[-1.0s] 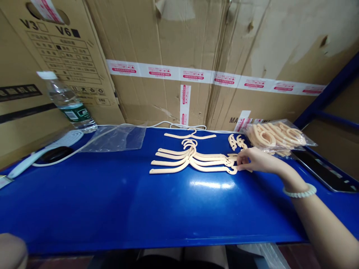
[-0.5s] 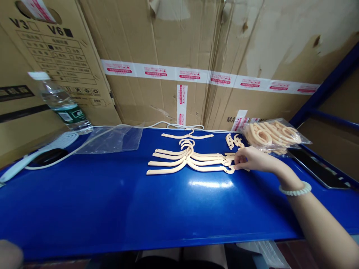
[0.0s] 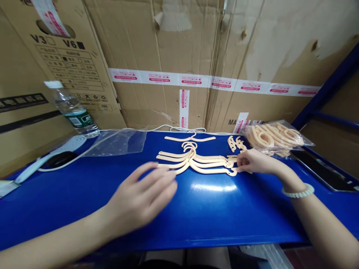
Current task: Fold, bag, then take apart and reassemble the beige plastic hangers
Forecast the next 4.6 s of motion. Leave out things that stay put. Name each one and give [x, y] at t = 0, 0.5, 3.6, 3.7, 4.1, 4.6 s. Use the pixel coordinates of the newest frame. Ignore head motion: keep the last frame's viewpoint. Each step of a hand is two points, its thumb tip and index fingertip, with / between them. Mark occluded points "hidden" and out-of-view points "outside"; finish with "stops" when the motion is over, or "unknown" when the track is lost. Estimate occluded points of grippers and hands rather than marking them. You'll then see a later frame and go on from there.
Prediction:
left hand: [172, 190]/[177, 174] [172, 164]/[176, 154] [173, 142]/[179, 139] [175, 141]/[179, 138] [178, 139]/[180, 139] [177, 135]/[177, 136]

